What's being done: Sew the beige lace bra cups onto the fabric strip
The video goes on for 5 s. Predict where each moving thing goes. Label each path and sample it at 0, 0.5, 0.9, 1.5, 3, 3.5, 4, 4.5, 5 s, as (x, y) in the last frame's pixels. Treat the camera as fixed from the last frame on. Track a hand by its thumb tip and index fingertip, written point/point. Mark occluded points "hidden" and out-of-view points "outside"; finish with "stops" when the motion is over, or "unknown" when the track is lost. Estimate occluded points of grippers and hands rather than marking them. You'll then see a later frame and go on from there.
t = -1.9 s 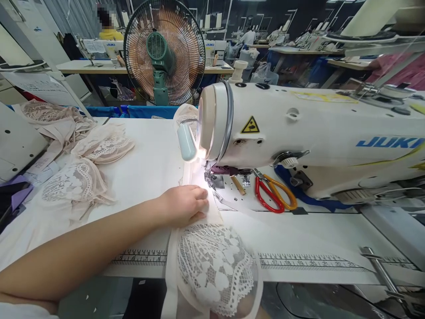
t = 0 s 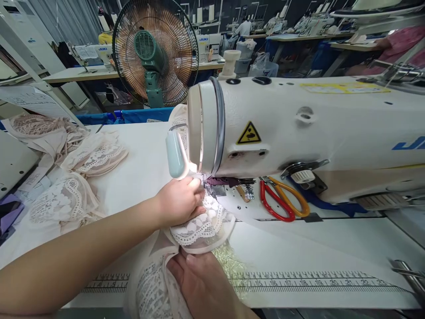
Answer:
beige lace bra piece: (183, 246) (164, 240) (167, 223) (167, 224) (154, 210) (152, 209) (169, 227) (179, 227) (179, 224)
left hand: (204, 210)/(198, 198) (192, 216)/(201, 194) (195, 246)/(214, 234) (201, 241)/(214, 231) (183, 183)/(191, 180) (166, 214)/(162, 220) (184, 231)/(189, 204) (187, 201)/(184, 204) (200, 237)/(205, 212)
right hand: (191, 256)/(184, 219) (179, 290)/(167, 248) (236, 225)/(214, 215) (229, 235)/(216, 232) (232, 233)/(218, 227) (211, 285)/(197, 264) (186, 260)/(183, 260) (202, 243)/(201, 243) (205, 244)/(206, 222)

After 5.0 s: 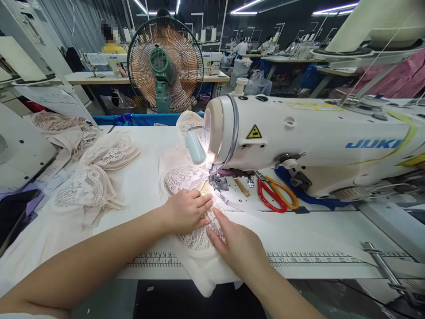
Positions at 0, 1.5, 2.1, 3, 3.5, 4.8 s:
beige lace bra piece: (189, 213) (195, 208) (197, 207) (198, 190) (200, 188) (197, 182)
left hand: (209, 222)/(212, 203) (211, 201)/(209, 186) (206, 213)/(203, 190) (200, 201)/(200, 175) (199, 191)/(198, 174) (205, 212)/(199, 191)
right hand: (213, 228)/(213, 211) (215, 209)/(214, 203) (223, 222)/(217, 216) (221, 213)/(215, 200) (219, 208)/(215, 194) (215, 209)/(214, 194)

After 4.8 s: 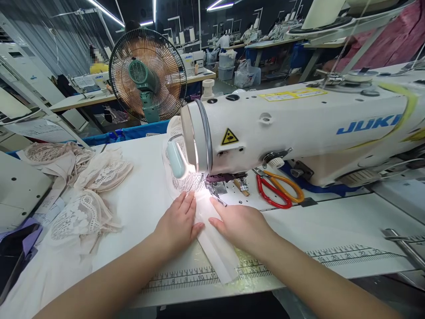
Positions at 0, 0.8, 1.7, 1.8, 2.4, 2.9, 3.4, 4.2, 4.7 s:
beige lace bra piece: (193, 191) (190, 187) (196, 190) (196, 191) (193, 190) (192, 185) (183, 174) (174, 158) (180, 154)
left hand: (204, 223)/(196, 200) (212, 238)/(207, 207) (204, 213)/(203, 191) (203, 214)/(205, 201) (214, 244)/(222, 232) (207, 224)/(217, 219) (199, 205)/(210, 202) (191, 184)/(189, 171) (166, 175)/(163, 160)
right hand: (214, 217)/(213, 201) (238, 253)/(228, 246) (236, 248)/(230, 243) (236, 248)/(230, 243) (235, 240)/(230, 236) (226, 227)/(218, 218) (216, 221)/(213, 201) (220, 225)/(214, 212) (221, 226)/(217, 217)

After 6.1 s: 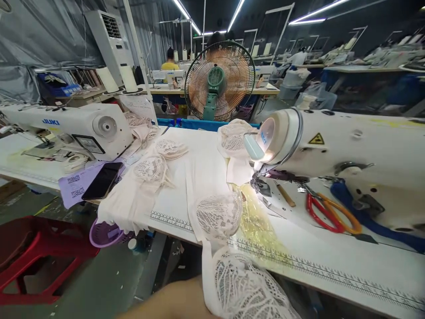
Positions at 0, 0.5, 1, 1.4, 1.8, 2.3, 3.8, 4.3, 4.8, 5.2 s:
beige lace bra piece: (222, 244) (235, 247) (237, 241) (226, 235) (226, 231) (222, 225) (234, 266) (239, 269) (248, 270) (247, 265)
left hand: outside (252, 313)/(261, 305) (246, 283)/(251, 281) (228, 247)/(239, 253) (256, 295)/(253, 270) (244, 287)/(243, 264) (254, 243)/(246, 254) (269, 251)/(253, 267) (264, 250)/(258, 255) (262, 249)/(253, 266)

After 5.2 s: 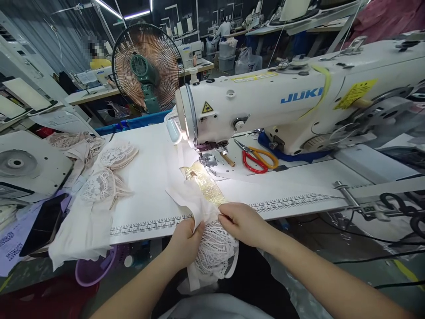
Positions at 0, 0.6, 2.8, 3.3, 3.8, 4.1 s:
beige lace bra piece: (209, 235) (228, 230) (220, 227) (219, 223) (214, 214) (204, 203)
left hand: (207, 219)/(204, 236) (214, 208)/(216, 202) (202, 183)/(201, 170) (201, 179)/(200, 167) (201, 183)/(202, 178) (203, 181)/(203, 183)
right hand: (221, 216)/(231, 221) (225, 192)/(224, 198) unknown

